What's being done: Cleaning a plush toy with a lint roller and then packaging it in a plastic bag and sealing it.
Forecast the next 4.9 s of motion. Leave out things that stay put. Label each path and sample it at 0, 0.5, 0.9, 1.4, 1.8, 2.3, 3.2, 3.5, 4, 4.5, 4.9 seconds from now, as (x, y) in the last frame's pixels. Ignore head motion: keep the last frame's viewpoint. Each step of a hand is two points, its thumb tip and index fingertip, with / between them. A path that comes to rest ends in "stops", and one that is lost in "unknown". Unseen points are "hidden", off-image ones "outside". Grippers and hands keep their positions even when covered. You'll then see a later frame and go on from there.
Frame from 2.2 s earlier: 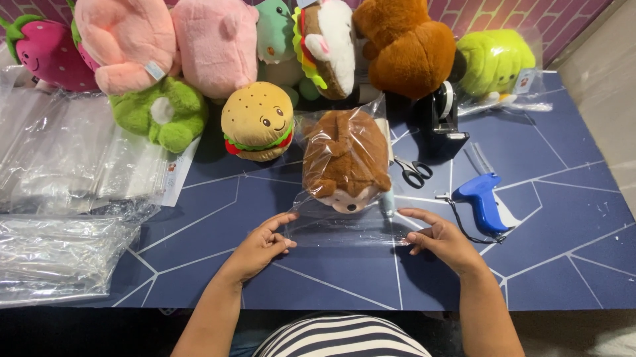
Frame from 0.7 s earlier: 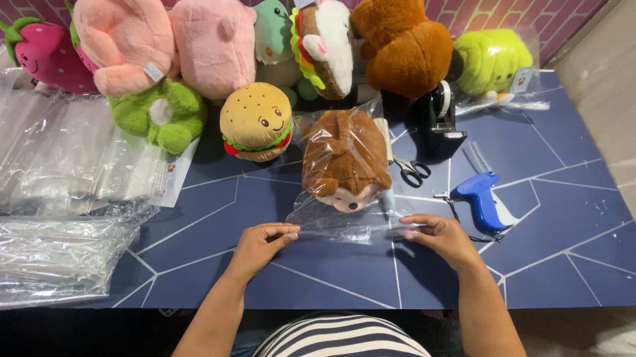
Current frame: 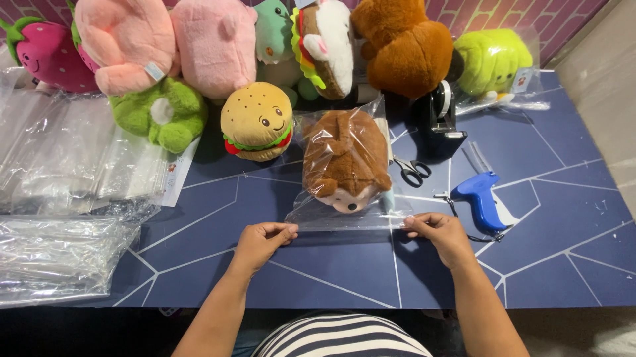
left hand: (296, 227)/(294, 227) (296, 227)/(290, 229) (292, 227)/(287, 225) (293, 237)/(293, 228) (298, 240)/(294, 226) (295, 227)/(293, 227) (299, 223)/(293, 228) (298, 222)/(291, 226) (301, 221)/(279, 206) (306, 224)/(287, 203) (306, 224)/(287, 203)
right hand: (407, 221)/(408, 223) (406, 219)/(411, 224) (408, 220)/(414, 214) (407, 222)/(402, 216) (397, 231)/(399, 217) (402, 219)/(404, 217) (401, 210)/(405, 212) (401, 210)/(405, 212) (401, 210)/(409, 212) (414, 197)/(424, 199) (378, 211)/(410, 207)

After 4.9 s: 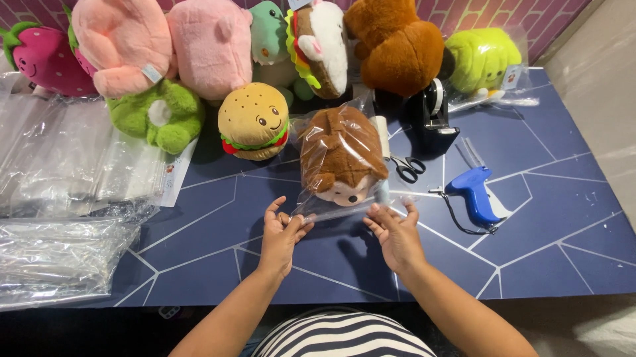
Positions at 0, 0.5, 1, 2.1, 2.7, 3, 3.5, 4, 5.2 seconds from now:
piece of clear tape: hidden hidden hidden hidden (437, 113) (442, 124) (444, 136) (448, 139) (449, 146)
left hand: (304, 220)/(285, 199) (299, 215)/(284, 202) (343, 216)/(348, 219) (345, 210)/(347, 217) stops
right hand: (374, 205)/(406, 202) (363, 203)/(392, 201) (362, 204)/(391, 202) (458, 106)/(451, 113) (440, 105)/(439, 116) (452, 116)/(447, 125) (458, 126)/(451, 134) (460, 133)/(459, 141) (448, 148)/(453, 161)

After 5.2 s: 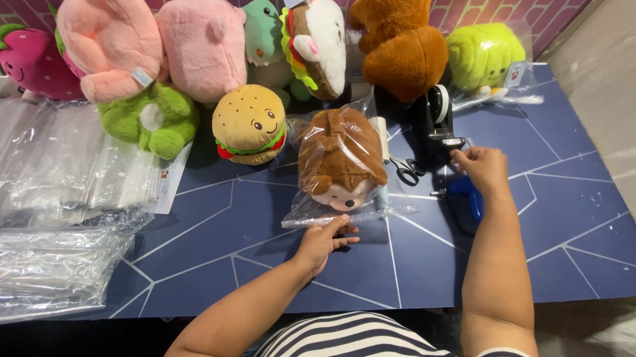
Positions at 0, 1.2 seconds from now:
piece of clear tape: (454, 150) (349, 221)
right hand: (453, 151)/(458, 165) (349, 231)/(346, 224)

